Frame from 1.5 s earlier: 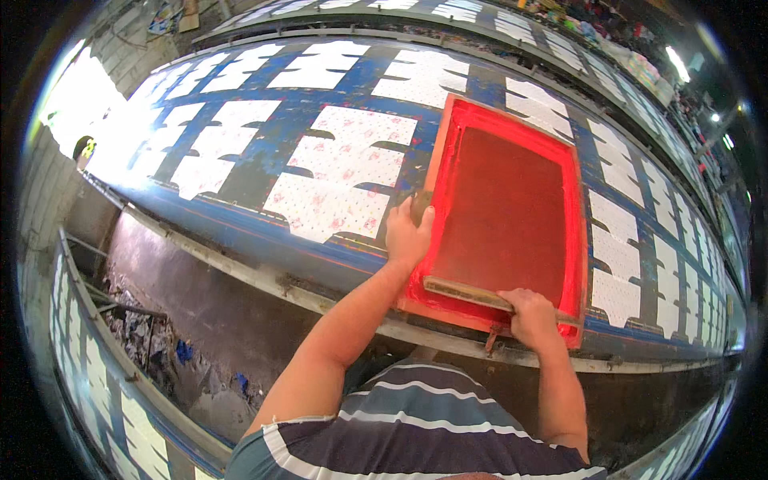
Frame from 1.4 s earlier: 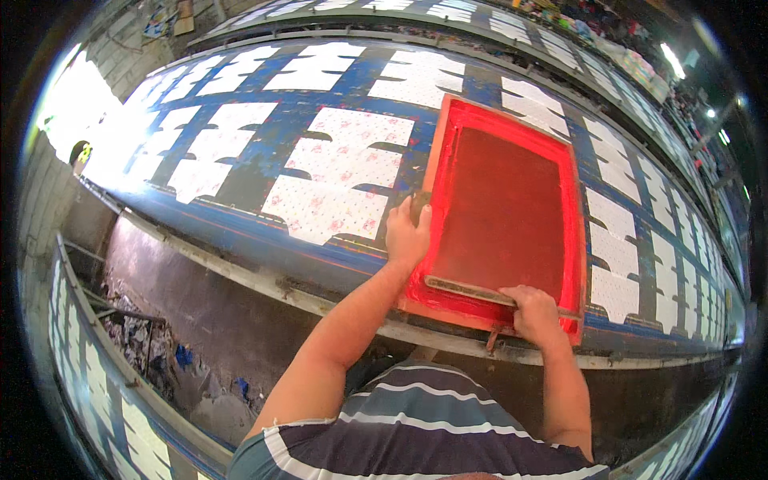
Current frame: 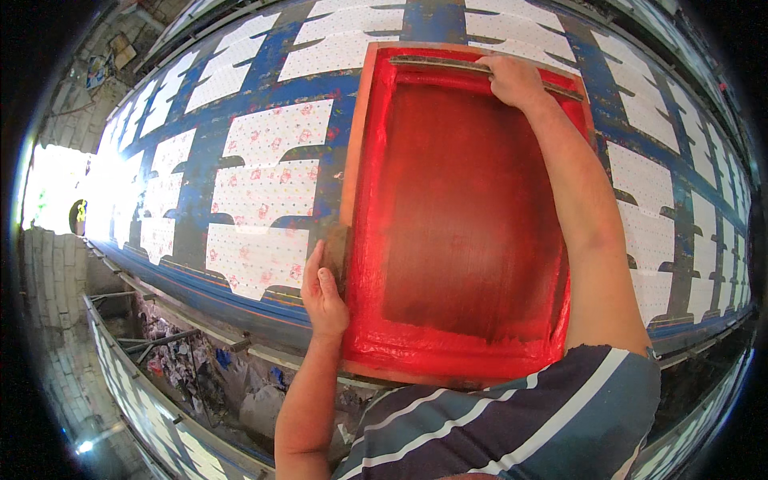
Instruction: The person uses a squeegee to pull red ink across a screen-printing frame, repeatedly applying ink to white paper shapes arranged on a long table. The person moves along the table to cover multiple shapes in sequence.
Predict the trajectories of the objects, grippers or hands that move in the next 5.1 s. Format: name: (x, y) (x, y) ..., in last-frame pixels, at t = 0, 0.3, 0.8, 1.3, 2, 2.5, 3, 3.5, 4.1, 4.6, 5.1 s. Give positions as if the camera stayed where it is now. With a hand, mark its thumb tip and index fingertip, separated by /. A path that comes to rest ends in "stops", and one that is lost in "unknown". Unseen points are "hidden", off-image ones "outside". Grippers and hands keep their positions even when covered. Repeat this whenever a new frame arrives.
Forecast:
red screen-printing frame: (468, 206) (469, 211) (468, 228) (476, 239) (494, 232) (492, 222) (522, 224) (619, 236) (649, 247) (631, 240) (644, 249)
wooden squeegee: (486, 70) (488, 78) (487, 219) (467, 354) (453, 346) (455, 359) (477, 365) (580, 352) (615, 350) (626, 352) (638, 341)
left hand: (323, 266)/(320, 244) (319, 265)/(320, 243) (325, 246)/(325, 227) (343, 234)/(330, 212) (336, 237)/(324, 231) (336, 248)/(327, 241) (343, 247)/(339, 241) (495, 261)/(484, 255) (568, 276)/(552, 269) (563, 265)/(546, 256) (572, 259)/(559, 247)
right hand: (496, 75)/(478, 64) (501, 84)/(482, 75) (501, 227)/(486, 211) (467, 365)/(463, 347) (564, 337)/(582, 317) (567, 326)/(579, 304) (598, 328)/(603, 312) (652, 318)/(656, 304) (669, 318)/(674, 306) (637, 364)/(639, 352) (642, 351)/(640, 337)

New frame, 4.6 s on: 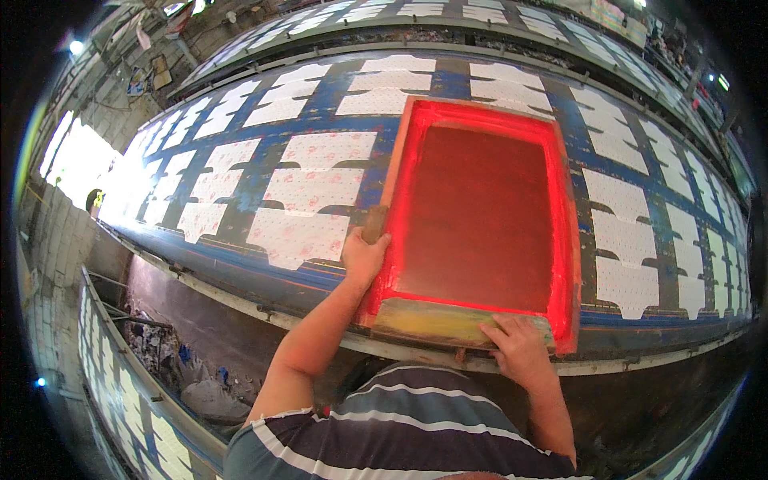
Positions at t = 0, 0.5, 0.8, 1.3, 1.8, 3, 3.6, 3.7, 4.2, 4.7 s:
red screen-printing frame: (478, 218) (477, 216) (474, 217) (476, 221) (474, 219) (480, 228) (477, 221) (475, 221) (489, 221) (495, 223)
wooden squeegee: (463, 325) (478, 312) (467, 323) (478, 209) (487, 123) (483, 297) (470, 332) (477, 331) (458, 330) (466, 336)
left hand: (384, 237)/(371, 231) (384, 226)/(383, 224) (379, 230)/(379, 229) (362, 237)/(368, 231) (353, 245)/(358, 243) (366, 225)/(370, 230) (354, 218)/(355, 221) (349, 218)/(351, 224) (352, 217)/(347, 232) (358, 228)/(356, 240)
right hand: (496, 349)/(485, 327) (489, 326)/(480, 306) (483, 335)/(469, 314) (490, 216)/(476, 200) (497, 127)/(484, 121) (496, 303)/(482, 291) (469, 356)/(477, 329) (503, 345)/(508, 324) (555, 311)/(570, 284) (570, 308)/(571, 289)

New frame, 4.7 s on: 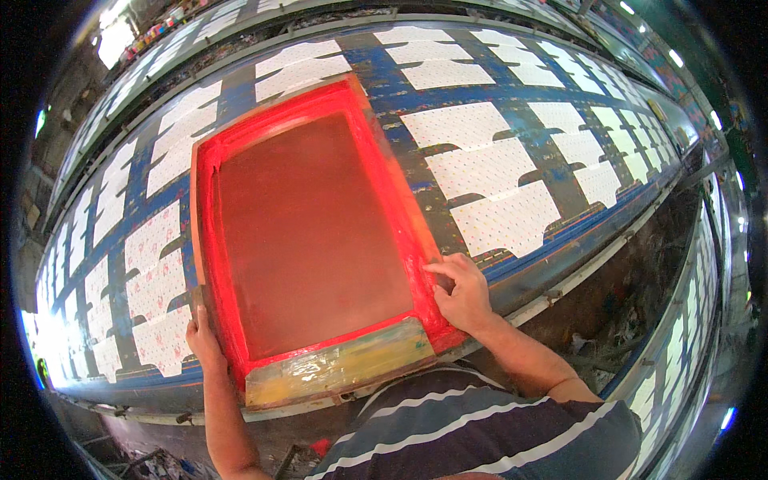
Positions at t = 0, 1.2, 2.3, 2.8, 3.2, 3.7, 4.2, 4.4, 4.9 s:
red screen-printing frame: (312, 238) (483, 172) (489, 180) (492, 187) (485, 183) (476, 180) (475, 186) (480, 187) (492, 187)
wooden squeegee: (341, 366) (518, 284) (534, 256) (534, 269) (485, 170) (439, 85) (448, 96) (466, 123) (525, 231)
left hand: (203, 307)/(210, 316) (407, 245)/(387, 251) (411, 230)/(394, 223) (406, 240)/(394, 225) (400, 252)/(391, 237) (399, 264)/(390, 250) (399, 264)/(389, 249) (399, 256)/(388, 242) (400, 239)/(387, 226)
right hand: (439, 286)/(428, 268) (570, 219)/(568, 207) (550, 256)/(534, 250) (550, 265)/(534, 258) (497, 173)/(480, 163) (450, 87)/(432, 83) (458, 97)/(442, 94) (479, 125)/(464, 122) (538, 231)/(521, 227)

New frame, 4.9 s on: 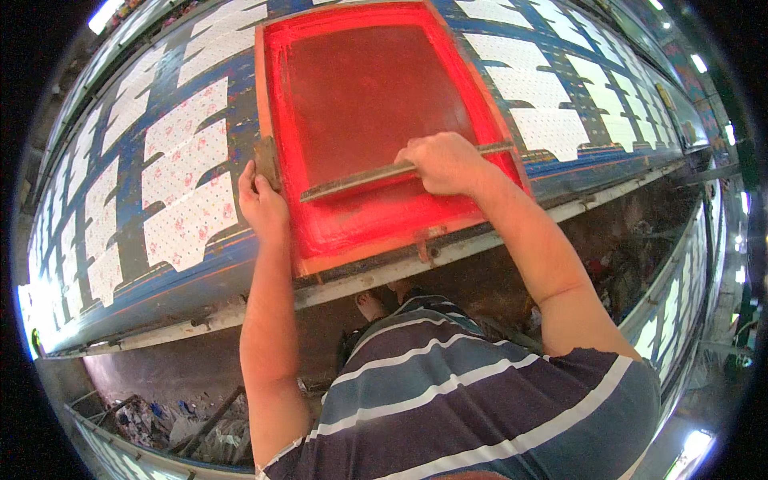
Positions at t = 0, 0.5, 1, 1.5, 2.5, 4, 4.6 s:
red screen-printing frame: (378, 118) (378, 120) (395, 113) (390, 112) (506, 90) (527, 103) (542, 108)
wooden squeegee: (408, 169) (421, 224) (410, 228) (416, 234) (535, 192) (577, 170) (576, 181)
left hand: (258, 175)/(252, 162) (279, 165)/(255, 167) (258, 176)/(249, 184) (265, 180)/(253, 190) (405, 128)/(397, 130) (460, 128)/(444, 124) (471, 132)/(462, 122)
right hand: (425, 170)/(404, 164) (413, 258)/(412, 219) (505, 169)/(508, 149) (500, 167)/(499, 140) (578, 144)/(575, 133) (584, 181)/(575, 168) (582, 184)/(570, 173)

